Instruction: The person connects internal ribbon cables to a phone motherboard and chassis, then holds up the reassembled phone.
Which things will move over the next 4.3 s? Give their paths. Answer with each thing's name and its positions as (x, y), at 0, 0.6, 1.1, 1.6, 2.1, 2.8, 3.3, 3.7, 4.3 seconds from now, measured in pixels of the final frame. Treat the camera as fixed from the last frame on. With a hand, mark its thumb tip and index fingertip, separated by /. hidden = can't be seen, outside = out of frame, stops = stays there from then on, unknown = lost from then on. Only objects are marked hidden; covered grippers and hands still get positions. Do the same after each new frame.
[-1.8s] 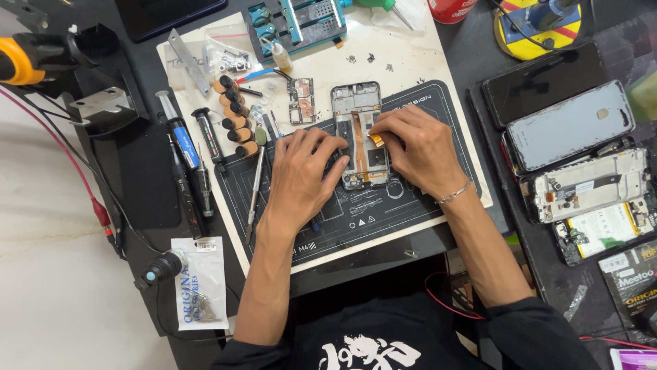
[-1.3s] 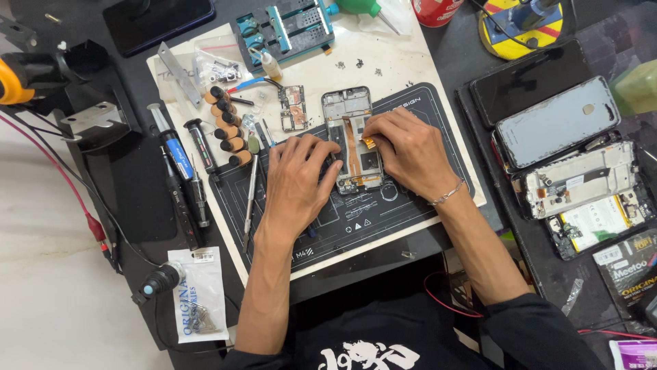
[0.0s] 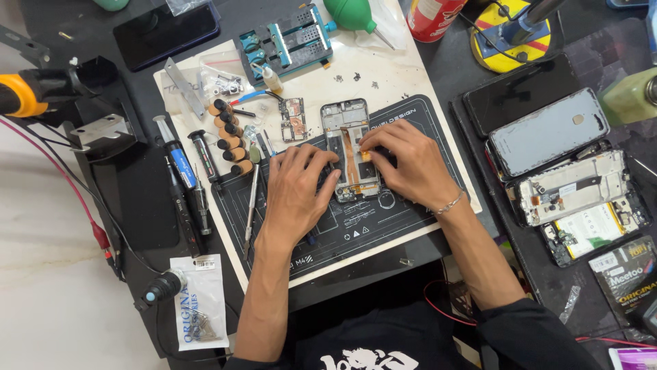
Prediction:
smartphone with black screen and open back: (350, 150) (351, 153) (351, 150) (349, 153) (351, 152) (375, 143) (377, 160) (366, 184) (363, 186)
left hand: (338, 174)/(335, 161) (338, 163)/(325, 162) (339, 161)/(328, 168) (340, 162)/(318, 160) (344, 179)/(341, 158) (353, 189)/(352, 171) (341, 180)/(334, 159) (328, 167)/(313, 150) (328, 167)/(299, 139)
right hand: (369, 154)/(365, 146) (373, 149)/(383, 147) (372, 141)/(377, 138) (372, 151)/(371, 129) (363, 190)/(358, 132) (411, 141)/(374, 142) (408, 151)/(356, 149) (393, 183)/(349, 169) (387, 194)/(348, 173)

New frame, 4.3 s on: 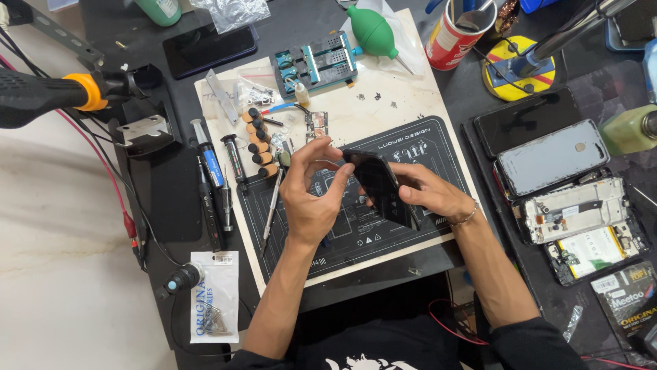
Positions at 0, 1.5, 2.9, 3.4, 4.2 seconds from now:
smartphone with black screen and open back: (381, 188) (381, 190) (484, 125) (488, 129) (475, 129)
thin flat metal pry tool: hidden hidden (481, 22) (476, 20) (455, 15)
left hand: (350, 168)/(327, 139) (350, 171)/(327, 141) (427, 68)/(429, 41) (464, 34)/(473, 3) (438, 23)/(442, 8)
right hand: (404, 194)/(365, 179) (405, 194)/(365, 184) (532, 114)/(459, 103) (536, 118)/(465, 105) (518, 114)/(452, 106)

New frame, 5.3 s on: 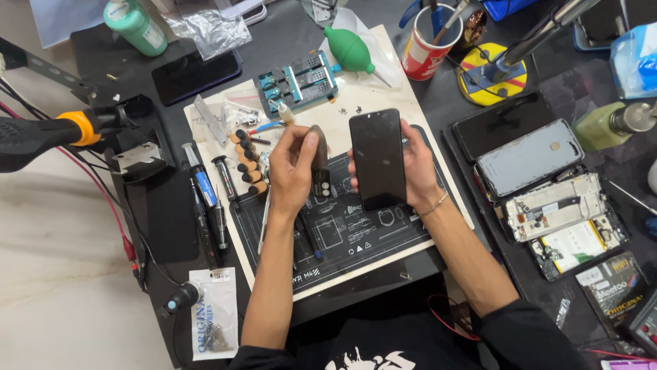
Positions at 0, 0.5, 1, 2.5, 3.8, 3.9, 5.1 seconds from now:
smartphone with black screen and open back: (378, 159) (372, 166) (372, 166) (370, 169) (369, 169) (369, 170) (388, 164)
thin flat metal pry tool: (319, 152) (330, 164) (332, 162) (333, 160) (332, 161) (332, 160) (336, 154)
left hand: (314, 136)/(319, 141) (332, 145)/(336, 144) (333, 144)/(336, 145) (331, 141)/(336, 144) (331, 143)/(334, 145) (331, 143)/(334, 145) (339, 138)/(344, 145)
right hand: (405, 120)/(353, 142) (398, 128)/(349, 146) (395, 130)/(348, 147) (393, 133)/(348, 153) (392, 134)/(349, 160) (392, 134)/(349, 159) (402, 122)/(367, 139)

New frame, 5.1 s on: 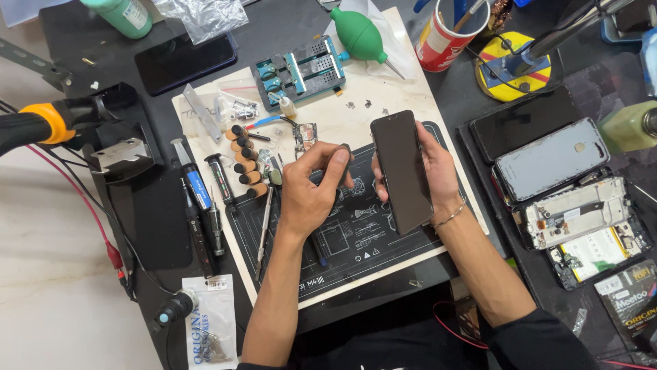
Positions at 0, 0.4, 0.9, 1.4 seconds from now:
thin flat metal pry tool: (346, 164) (352, 161) (371, 188) (370, 187)
left hand: (349, 146)/(354, 153) (357, 149)/(357, 148) (375, 182)/(376, 192) (375, 181)/(376, 186)
right hand: (418, 124)/(379, 143) (417, 123)/(379, 144) (426, 120)/(385, 133) (428, 118)/(386, 131)

